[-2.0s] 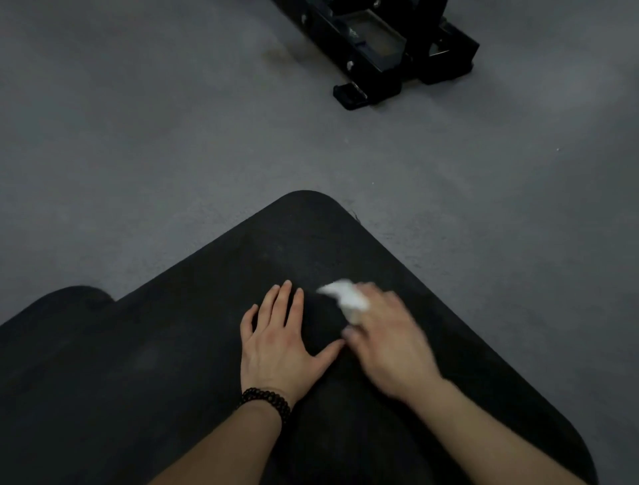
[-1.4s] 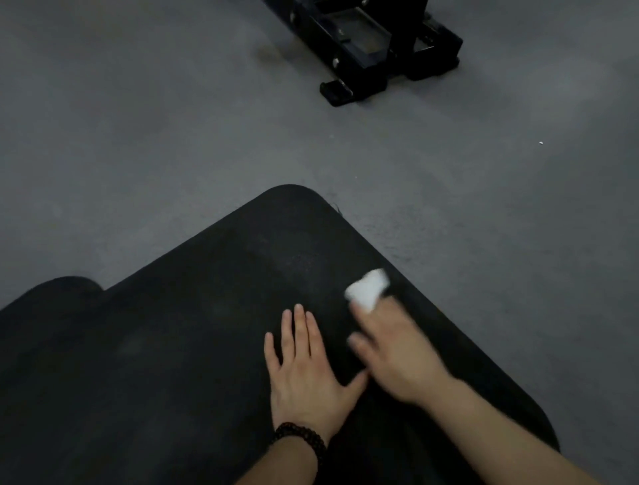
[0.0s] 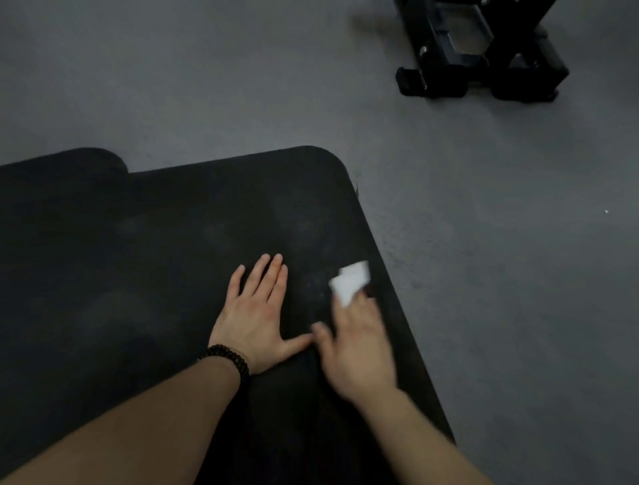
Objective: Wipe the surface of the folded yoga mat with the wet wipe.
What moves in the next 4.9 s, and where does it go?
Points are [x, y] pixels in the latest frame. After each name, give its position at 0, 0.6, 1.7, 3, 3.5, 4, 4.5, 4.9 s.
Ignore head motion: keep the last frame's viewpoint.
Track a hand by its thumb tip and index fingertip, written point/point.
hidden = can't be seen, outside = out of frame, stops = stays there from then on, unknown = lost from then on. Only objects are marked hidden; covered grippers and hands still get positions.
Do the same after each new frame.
white wet wipe: [349, 282] [352, 282] [385, 296] [321, 355] [399, 313] [335, 305] [296, 355] [311, 378]
left hand: [315, 332]/[280, 269] [318, 334]/[282, 259] [325, 363]/[273, 291] [322, 409]/[281, 322] [340, 416]/[280, 327] [337, 413]/[281, 323] [329, 406]/[284, 324] [329, 420]/[281, 327]
right hand: [315, 321]/[337, 286] [322, 322]/[343, 284] [360, 319]/[381, 289] [307, 401]/[318, 348] [372, 347]/[392, 310] [306, 348]/[321, 299] [297, 404]/[295, 347] [312, 430]/[313, 364]

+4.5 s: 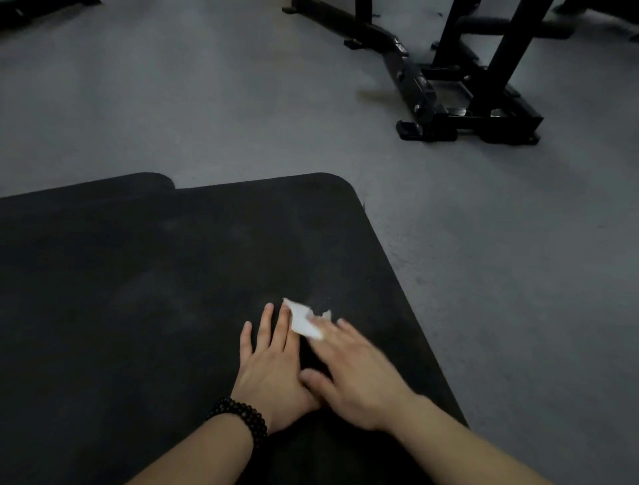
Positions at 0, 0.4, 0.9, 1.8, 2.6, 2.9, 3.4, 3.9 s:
white wet wipe: [305, 320] [317, 341] [400, 331] [369, 346] [369, 348] [416, 337] [365, 342] [386, 337]
left hand: [335, 382]/[294, 302] [335, 397]/[292, 304] [336, 409]/[281, 324] [316, 413]/[298, 333] [329, 433]/[286, 330] [337, 444]/[286, 334] [337, 400]/[290, 324] [335, 412]/[290, 331]
right hand: [304, 365]/[304, 316] [317, 387]/[320, 333] [378, 359]/[400, 318] [325, 402]/[343, 378] [323, 406]/[356, 346] [394, 360]/[423, 328] [338, 385]/[361, 334] [388, 360]/[397, 322]

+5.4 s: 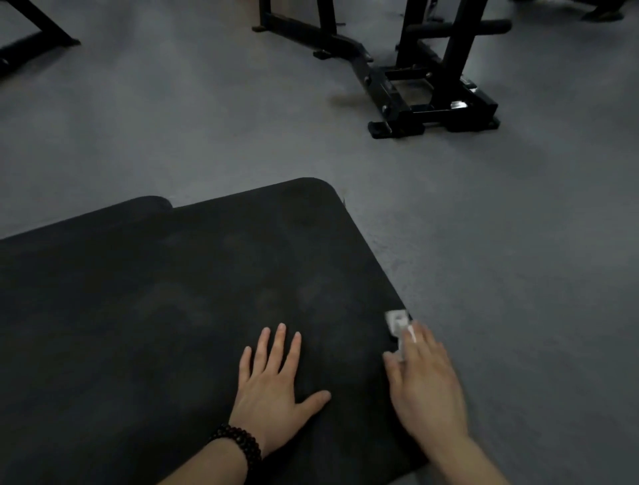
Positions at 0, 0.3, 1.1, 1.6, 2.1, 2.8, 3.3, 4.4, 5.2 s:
white wet wipe: [398, 326] [358, 346] [346, 373] [399, 361] [378, 398] [380, 397] [345, 425] [319, 429] [259, 459]
left hand: [330, 387]/[294, 325] [329, 393]/[295, 326] [337, 400]/[306, 337] [341, 434]/[307, 345] [339, 455]/[306, 358] [333, 427]/[307, 359] [328, 428]/[306, 360] [276, 459]/[260, 377] outside/[241, 393]
right hand: [382, 357]/[402, 323] [348, 392]/[362, 348] [333, 450]/[347, 399] [396, 390]/[404, 358] outside/[362, 429] [350, 455]/[374, 401] outside/[337, 441] outside/[303, 473] outside

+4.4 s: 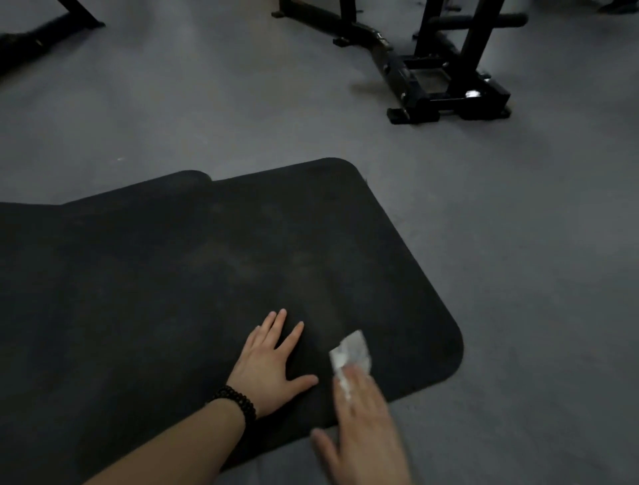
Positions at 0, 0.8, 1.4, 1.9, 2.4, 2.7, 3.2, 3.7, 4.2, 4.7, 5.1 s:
white wet wipe: [350, 355] [304, 374] [363, 334] [347, 332] [301, 352] [343, 325] [303, 326] [295, 331] [290, 301] [274, 290] [289, 269]
left hand: [317, 374]/[301, 316] [292, 392]/[286, 327] [288, 394]/[283, 327] [288, 390]/[280, 324] [280, 386]/[270, 320] [283, 387]/[268, 318] [279, 378]/[263, 307] [276, 348]/[252, 295] stops
right hand: [312, 446]/[337, 388] [264, 467]/[293, 397] [340, 372]/[372, 338] [318, 382]/[350, 342] [256, 425]/[280, 360] [324, 360]/[354, 322] [268, 389]/[293, 333] [253, 391]/[269, 336] [275, 335]/[293, 294] [260, 330]/[265, 282] [273, 304]/[283, 260]

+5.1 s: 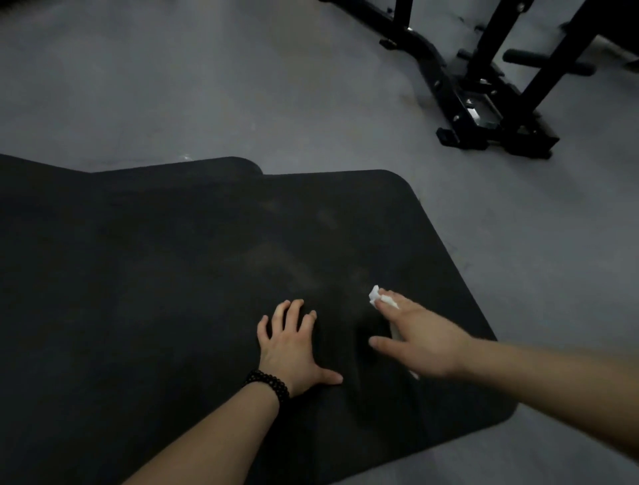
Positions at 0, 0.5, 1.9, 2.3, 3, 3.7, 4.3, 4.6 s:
white wet wipe: [383, 299] [420, 305] [348, 282] [371, 269] [370, 262] [347, 259] [355, 249] [328, 248]
left hand: [344, 374]/[312, 307] [342, 374]/[313, 308] [323, 306]/[304, 267] [330, 303]/[307, 259] [334, 302]/[303, 254] [332, 307]/[301, 268] [315, 264]/[296, 230] [314, 264]/[296, 228]
right hand: [369, 335]/[371, 286] [367, 320]/[387, 291] [326, 319]/[336, 282] [343, 291]/[362, 267] [354, 275]/[374, 255] [346, 267]/[359, 246] [336, 265]/[348, 241] [322, 271]/[326, 247]

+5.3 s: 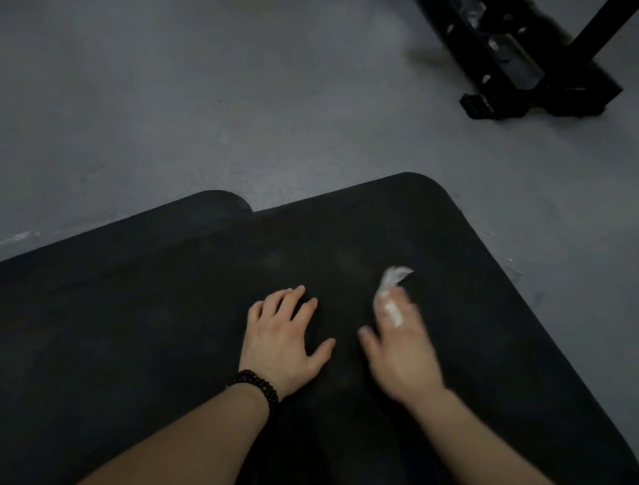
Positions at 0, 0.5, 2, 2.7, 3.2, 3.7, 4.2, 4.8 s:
white wet wipe: [392, 285] [367, 284] [316, 261] [337, 245] [318, 250] [310, 234] [322, 206] [372, 191]
left hand: [335, 341]/[315, 304] [327, 334]/[300, 285] [309, 303]/[290, 259] [310, 292]/[279, 237] [303, 290]/[280, 235] [295, 271]/[279, 244] [300, 251]/[274, 236] [301, 247]/[268, 213]
right hand: [361, 331]/[380, 289] [333, 329]/[343, 289] [307, 299]/[311, 262] [317, 284]/[333, 246] [275, 298]/[283, 260] [273, 271]/[283, 242] [317, 221]/[330, 198] [325, 210]/[353, 192]

